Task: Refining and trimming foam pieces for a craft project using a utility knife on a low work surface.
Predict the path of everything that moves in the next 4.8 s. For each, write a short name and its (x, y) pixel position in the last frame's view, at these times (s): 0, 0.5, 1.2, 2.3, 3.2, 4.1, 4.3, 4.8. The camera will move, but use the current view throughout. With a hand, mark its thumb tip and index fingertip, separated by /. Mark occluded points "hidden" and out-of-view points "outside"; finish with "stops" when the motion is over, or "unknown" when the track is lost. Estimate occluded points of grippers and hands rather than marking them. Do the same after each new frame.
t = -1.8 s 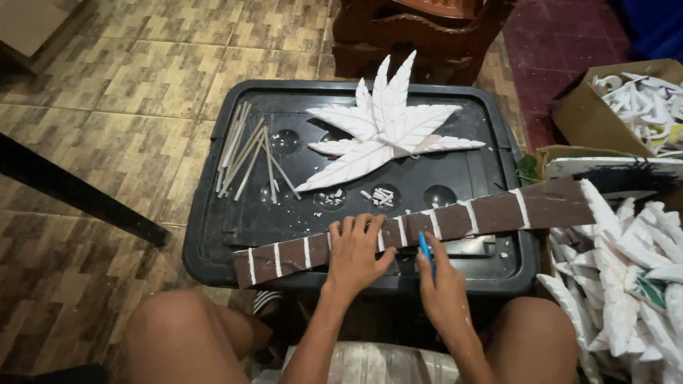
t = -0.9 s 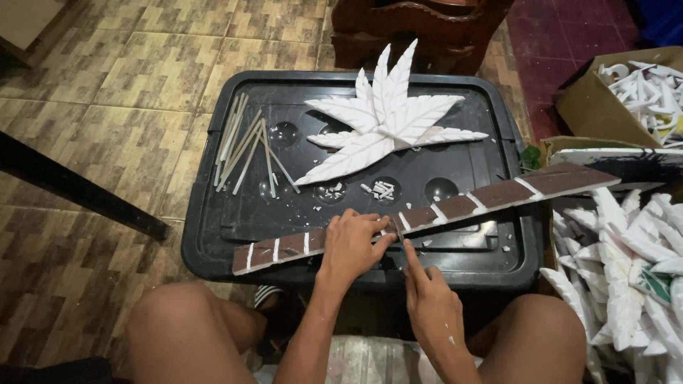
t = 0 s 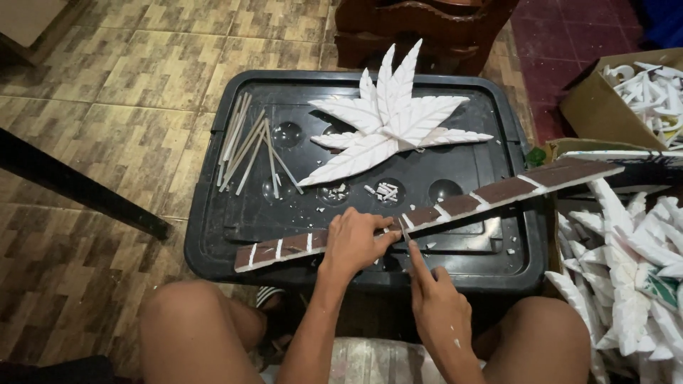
blue utility knife: (411, 256) (414, 256) (415, 253) (426, 249) (424, 257) (424, 262) stops
left hand: (396, 235)/(388, 222) (396, 235)/(388, 223) (396, 236)/(388, 222) (396, 236)/(387, 222) (396, 248)/(391, 225) stops
right hand: (416, 280)/(414, 244) (416, 279)/(415, 243) (415, 268)/(413, 238) (427, 267)/(430, 235) (424, 273)/(427, 248) (427, 274)/(424, 243) (425, 275)/(424, 246) (428, 265)/(425, 243)

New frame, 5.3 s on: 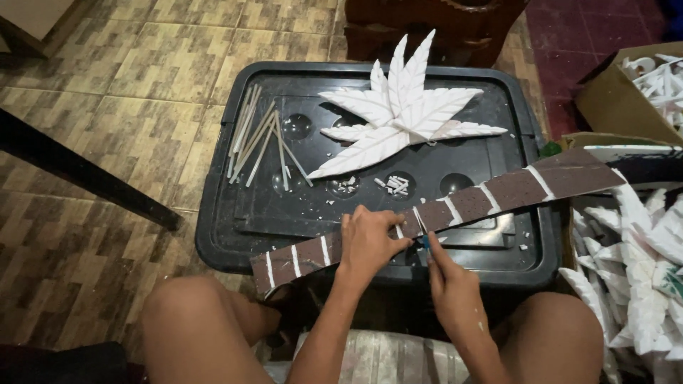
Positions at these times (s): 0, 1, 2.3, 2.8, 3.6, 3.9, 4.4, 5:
long brown foam strip with white grooves: (437, 215) (438, 213) (420, 150) (398, 128) (453, 203) stops
blue utility knife: (428, 249) (445, 247) (480, 240) (535, 222) (477, 232) (458, 244) (436, 251) (427, 252)
left hand: (405, 242)/(400, 220) (406, 242)/(401, 220) (366, 200)/(350, 176) (345, 189)/(324, 165) (411, 239)/(397, 206) (407, 243)/(398, 210) (406, 238)/(397, 212) (405, 235)/(396, 214)
right hand: (434, 267)/(432, 237) (436, 273)/(435, 235) (481, 254)/(487, 239) (537, 235)/(533, 230) (473, 249)/(478, 221) (459, 261)/(458, 244) (433, 256)/(439, 268) (422, 259)/(435, 271)

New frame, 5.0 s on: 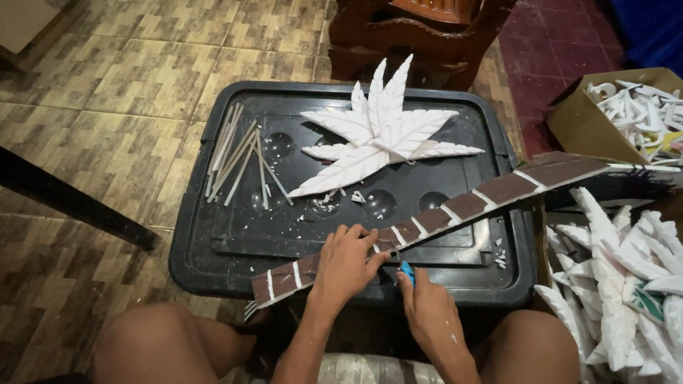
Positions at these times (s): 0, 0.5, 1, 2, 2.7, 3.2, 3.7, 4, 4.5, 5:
right hand: (401, 279)/(414, 291) (402, 280)/(414, 293) (399, 277)/(415, 293) (399, 275)/(417, 292) (396, 273)/(410, 290) (395, 274)/(407, 293) (394, 269)/(408, 285) (395, 272)/(410, 289) (397, 275)/(412, 290) (413, 263)/(407, 294)

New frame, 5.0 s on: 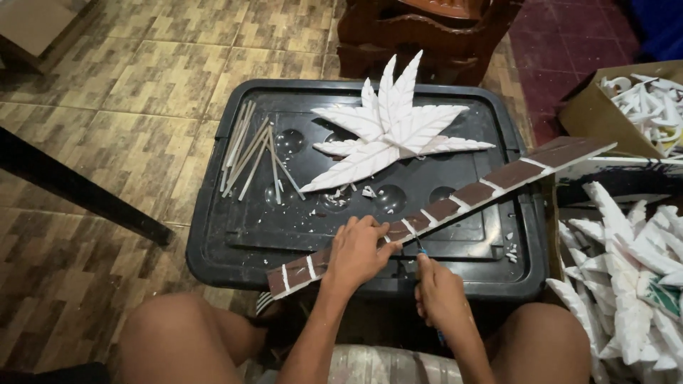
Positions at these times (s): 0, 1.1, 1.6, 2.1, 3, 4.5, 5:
long brown foam strip with white grooves: (442, 210) (443, 213) (443, 212) (443, 212) (445, 222) stops
blue utility knife: (423, 265) (423, 280) (424, 281) (432, 285) (434, 258) (424, 254) (422, 253)
left hand: (396, 246)/(387, 230) (397, 247)/(386, 230) (397, 246)/(386, 231) (398, 246)/(387, 230) (412, 257)/(392, 228) (405, 246)/(400, 242) (405, 245)/(398, 250)
right hand: (424, 257)/(418, 287) (425, 259)/(416, 287) (425, 253)/(417, 284) (432, 256)/(425, 289) (425, 266)/(432, 270) (418, 256)/(425, 277) (417, 258)/(424, 272)

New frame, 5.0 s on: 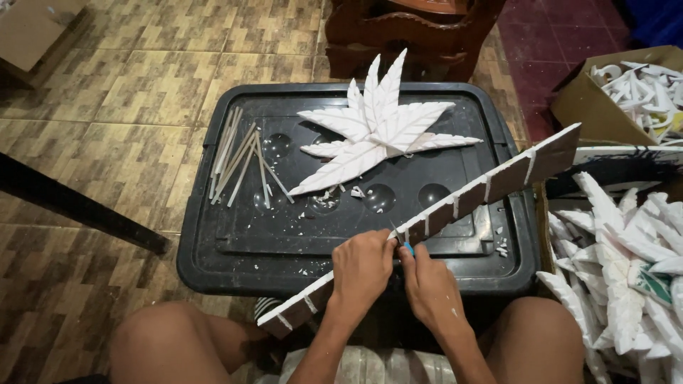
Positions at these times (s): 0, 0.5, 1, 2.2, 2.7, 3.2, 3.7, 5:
long brown foam strip with white grooves: (432, 221) (435, 221) (436, 219) (438, 221) (436, 220) (433, 221) (436, 224) (459, 211)
blue utility knife: (409, 249) (415, 252) (413, 245) (420, 257) (417, 249) (418, 249) (454, 246) (466, 249)
left hand: (390, 241)/(384, 247) (393, 244)/(386, 250) (395, 242)/(388, 247) (396, 245)/(390, 246) (396, 247)/(391, 250) (393, 244)/(390, 246) (396, 250)/(396, 232) (401, 240)/(407, 245)
right hand: (404, 254)/(412, 267) (413, 259)/(421, 274) (409, 252)/(422, 264) (418, 263)/(430, 276) (412, 253)/(428, 268) (412, 254)/(433, 265) (440, 238)/(447, 251) (443, 234)/(472, 232)

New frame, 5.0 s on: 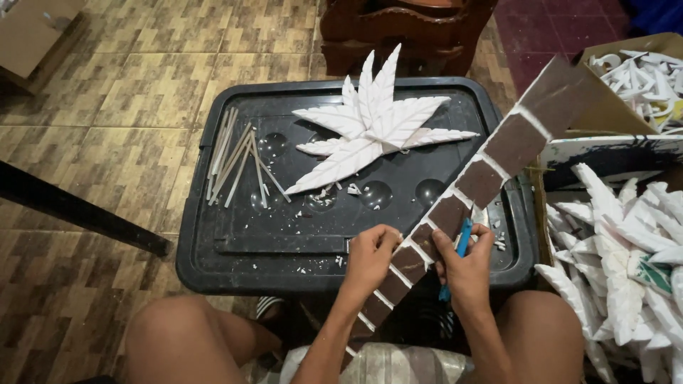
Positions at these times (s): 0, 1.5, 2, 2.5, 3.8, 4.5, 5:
long brown foam strip with white grooves: (454, 209) (429, 207) (429, 198) stops
blue utility knife: (461, 247) (450, 246) (414, 256) (406, 257) stops
left hand: (396, 239)/(403, 244) (381, 268)/(370, 237) (377, 251)/(365, 221) (384, 249)/(373, 231) (381, 249)/(374, 236) stops
right hand: (438, 232)/(467, 230) (436, 242)/(445, 236) (406, 260)/(421, 270) (402, 266)/(413, 268) (400, 267)/(415, 268) stops

